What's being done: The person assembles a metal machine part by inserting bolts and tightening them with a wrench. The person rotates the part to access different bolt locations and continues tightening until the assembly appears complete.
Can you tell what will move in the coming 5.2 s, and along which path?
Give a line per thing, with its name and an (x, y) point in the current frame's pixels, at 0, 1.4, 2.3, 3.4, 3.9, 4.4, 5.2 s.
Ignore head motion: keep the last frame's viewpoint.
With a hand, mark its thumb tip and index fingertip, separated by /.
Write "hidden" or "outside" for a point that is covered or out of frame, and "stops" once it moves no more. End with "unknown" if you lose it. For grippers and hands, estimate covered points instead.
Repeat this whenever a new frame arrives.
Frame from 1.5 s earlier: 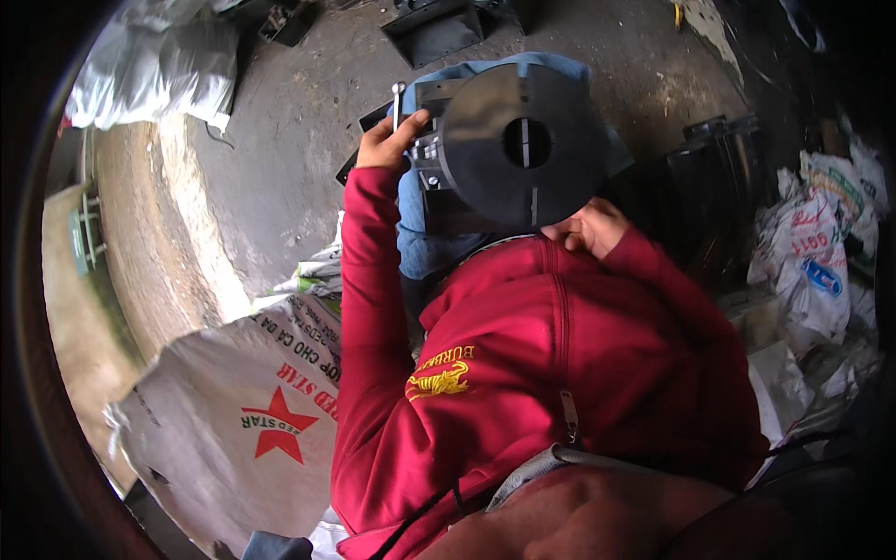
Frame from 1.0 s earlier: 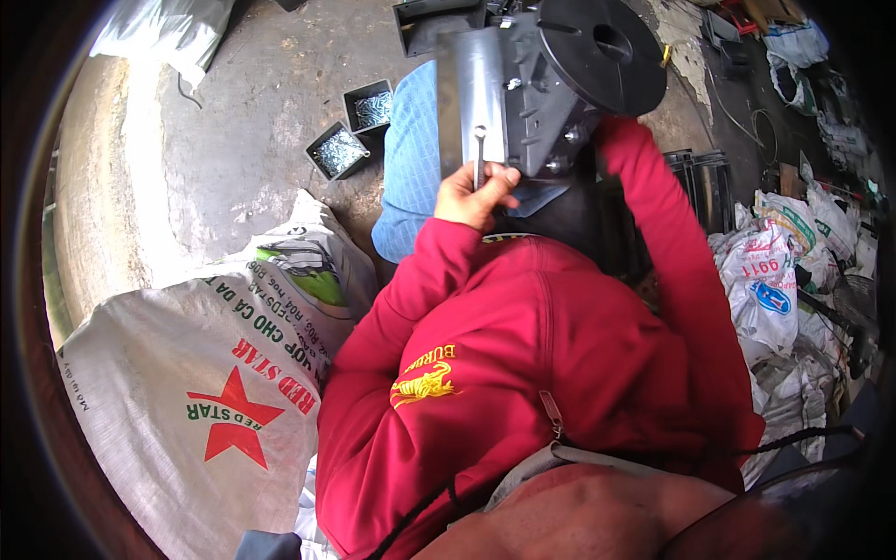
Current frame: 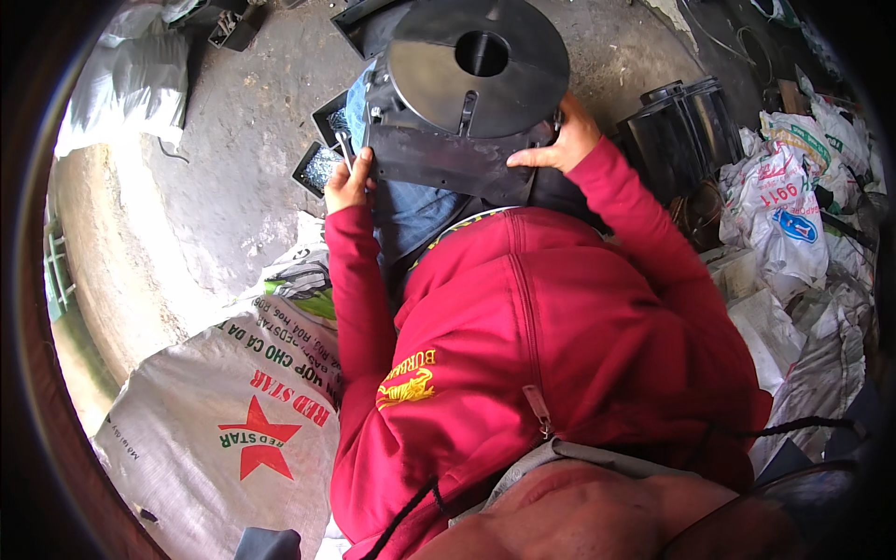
black metal machine part with round disc: (466, 101) (509, 113) (469, 99) (454, 93) (444, 100) (456, 92) (456, 92)
silver combination wrench: (346, 154) hidden (254, 176) (337, 127) (377, 155) (428, 191) (534, 179)
small silver bolt: hidden hidden hidden (578, 125) (550, 113) (518, 170) (502, 146)
left hand: (364, 151)/(368, 164) (332, 179)/(327, 183) (272, 164)/(269, 166) (386, 162)/(337, 93) (390, 153)/(360, 89) (462, 196)/(459, 183) (531, 182)/(538, 163)
right hand: (513, 164)/(538, 60) (593, 150)/(594, 106) (515, 158)/(477, 163) (583, 114)/(564, 105) (563, 103)/(551, 101) (532, 162)/(519, 158) (518, 141)/(503, 142)

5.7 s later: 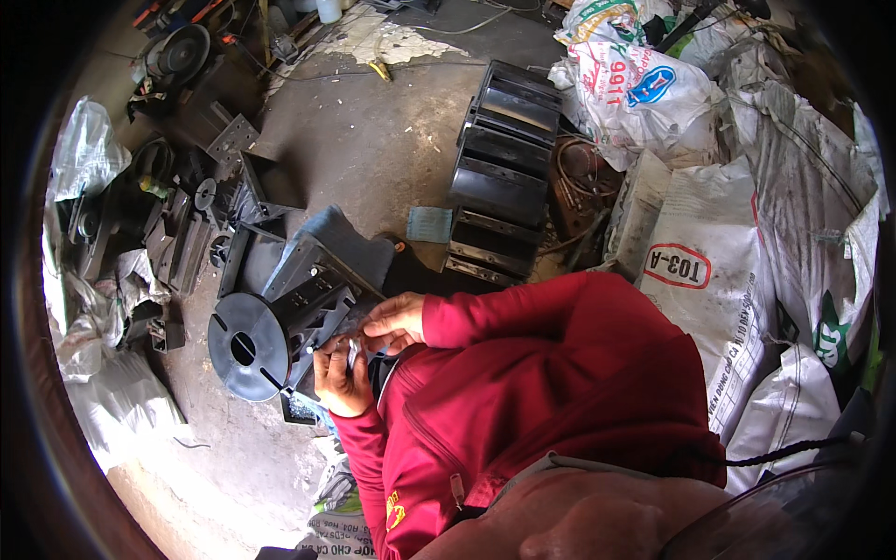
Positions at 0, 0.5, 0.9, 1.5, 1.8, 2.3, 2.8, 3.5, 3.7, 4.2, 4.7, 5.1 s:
silver combination wrench: (351, 356) (346, 360) (341, 353) (336, 362) (318, 362) (347, 337) (355, 351) (363, 318) (365, 317) (360, 313) (339, 302) (343, 302)
left hand: (358, 352)/(349, 339) (357, 356)/(343, 342) (362, 350)/(354, 346) (354, 356)/(344, 349) (341, 357)/(330, 353) (342, 323)/(329, 318) (354, 347)/(342, 342) (352, 321)/(345, 312) (352, 321)/(347, 309) (349, 321)/(344, 304) (342, 312)/(329, 307) (344, 315)/(334, 302)
right hand: (369, 327)/(362, 330) (376, 307)/(373, 311) (360, 295)/(361, 300) (354, 292)/(356, 309) (355, 291)/(361, 305) (361, 290)/(366, 297) (363, 289)/(372, 303) (371, 294)/(376, 301) (368, 295)/(370, 302) (359, 295)/(368, 307) (353, 297)/(350, 308) (352, 297)/(349, 311)

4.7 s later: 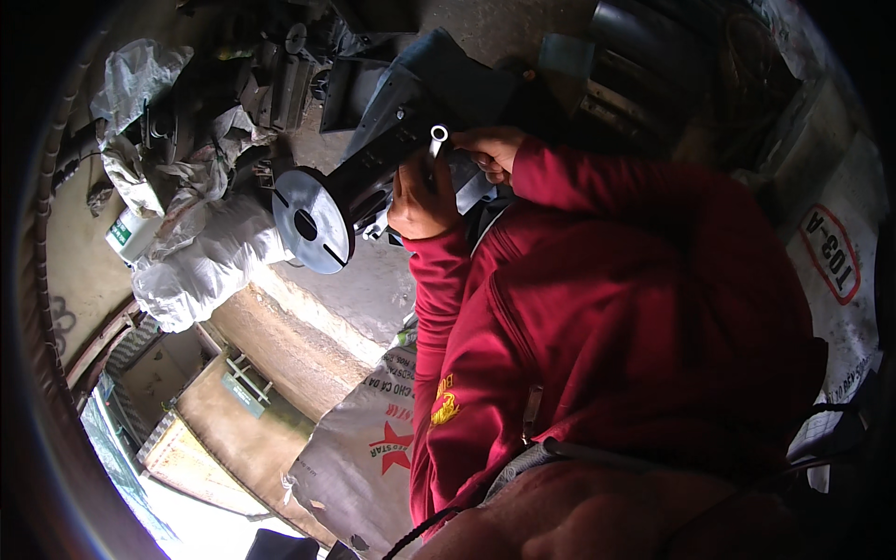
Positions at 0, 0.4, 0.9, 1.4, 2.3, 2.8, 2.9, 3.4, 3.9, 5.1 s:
silver combination wrench: (435, 146) (440, 146) (447, 151) (441, 150) (440, 150) (453, 148) (453, 151) (452, 154) (459, 142) (460, 147)
left hand: (439, 156)/(422, 151) (440, 160)/(428, 147) (442, 160)/(431, 147) (442, 158)/(429, 151) (441, 159)/(430, 151) (451, 158)/(434, 144) (451, 160)/(435, 144) (451, 159)/(434, 144) (454, 159)/(439, 144) (460, 163)/(442, 153)
right hand: (456, 137)/(453, 149) (454, 137)/(451, 152) (454, 143)/(452, 157) (454, 139)/(452, 157) (460, 141)/(455, 152) (463, 136)/(472, 153) (464, 135)/(473, 154) (468, 137)/(470, 147) (471, 133)/(476, 144) (477, 137)/(479, 145)

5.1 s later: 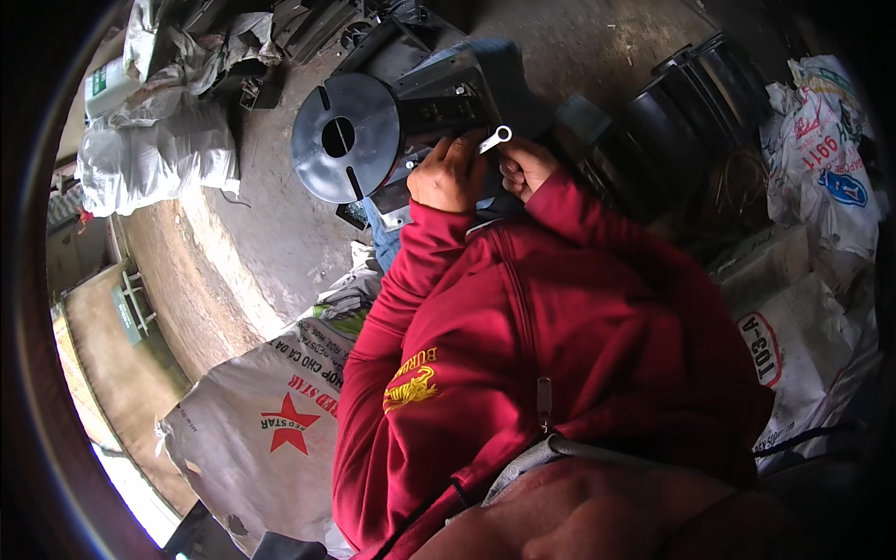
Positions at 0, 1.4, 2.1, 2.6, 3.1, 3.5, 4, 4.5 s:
silver combination wrench: (491, 141) (466, 218) (484, 170) (517, 170) (516, 162) (494, 175) (517, 160) (490, 178)
left hand: (483, 155)/(474, 139) (449, 262)/(461, 243) (491, 195)/(497, 199) (517, 169)/(539, 181) (516, 158)/(536, 178) (496, 177)/(507, 194) (512, 147)/(536, 165) (489, 166)/(503, 189)
right hand: (504, 142)/(501, 150) (506, 129)/(507, 138) (504, 128)/(507, 138) (508, 127)/(512, 148) (511, 130)/(503, 146) (505, 121)/(509, 140) (510, 130)/(500, 148) (502, 124)/(502, 136)

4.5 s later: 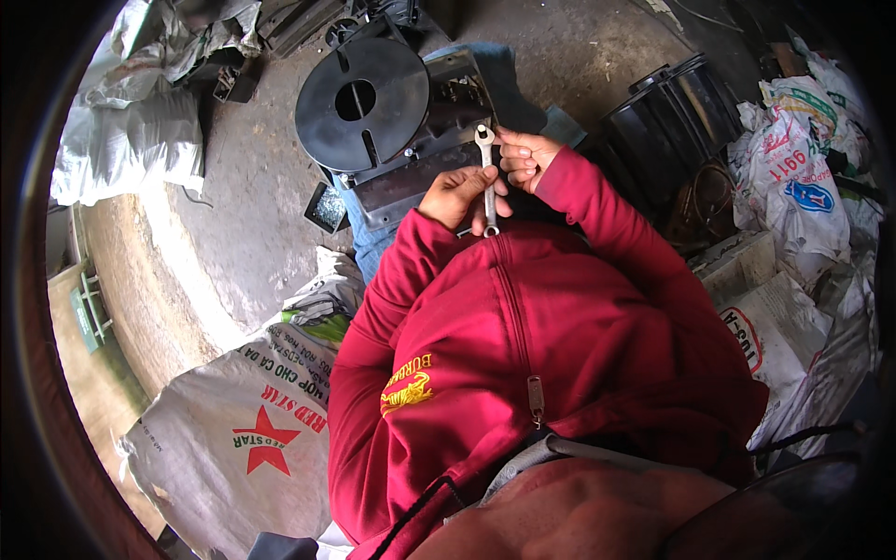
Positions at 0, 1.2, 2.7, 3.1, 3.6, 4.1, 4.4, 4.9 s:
silver combination wrench: (489, 181) (458, 175) (481, 186) (515, 171) (451, 192) (509, 170) (519, 160) (502, 170)
left hand: (489, 168)/(500, 192) (463, 158)/(470, 185) (480, 162)/(494, 182) (505, 161)/(524, 168) (449, 176)/(460, 192) (497, 158)/(517, 166) (505, 151)/(525, 157) (488, 150)/(503, 160)
right hand: (501, 129)/(501, 141) (501, 130)/(501, 142) (499, 126)/(484, 140) (498, 131)/(523, 156) (493, 128)/(507, 145) (500, 123)/(517, 153) (497, 125)/(501, 151) (496, 124)/(509, 144)

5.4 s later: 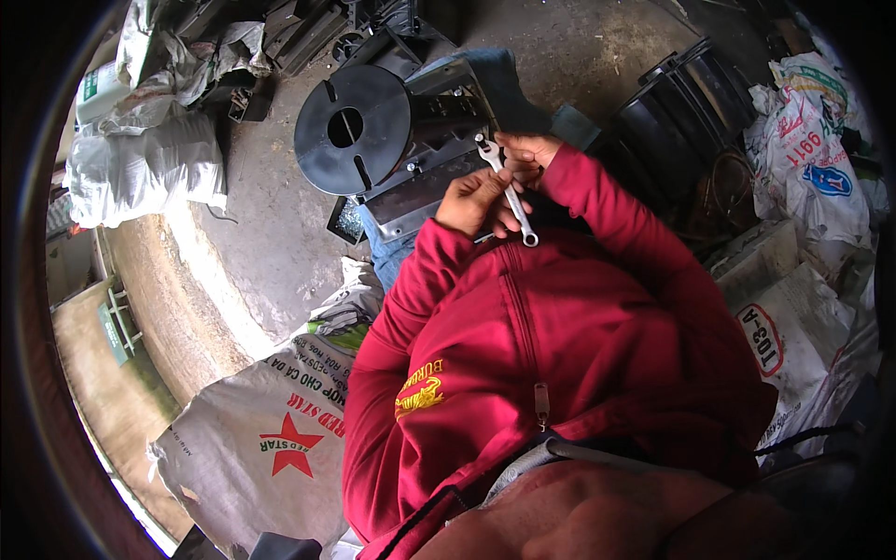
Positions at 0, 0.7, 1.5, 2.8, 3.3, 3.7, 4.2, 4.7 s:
black metal machine part with round disc: (392, 140) (393, 136) (407, 135) stops
silver combination wrench: (510, 193) (464, 186) (434, 231) (359, 206) (368, 225) (360, 222) (376, 223) (330, 239)
left hand: (503, 172)/(515, 189) (468, 156)/(481, 175) (435, 237)/(424, 221) (368, 200)/(353, 201) (367, 200)/(353, 201) (366, 199)/(351, 203) (372, 202)/(359, 202) (342, 214)/(343, 214)
right hand: (502, 134)/(514, 150) (502, 135)/(519, 146) (407, 189)/(395, 212) (404, 203)/(396, 197) (405, 204)/(395, 200) (407, 203)/(396, 201) (405, 207)/(395, 203) (402, 209)/(394, 206)

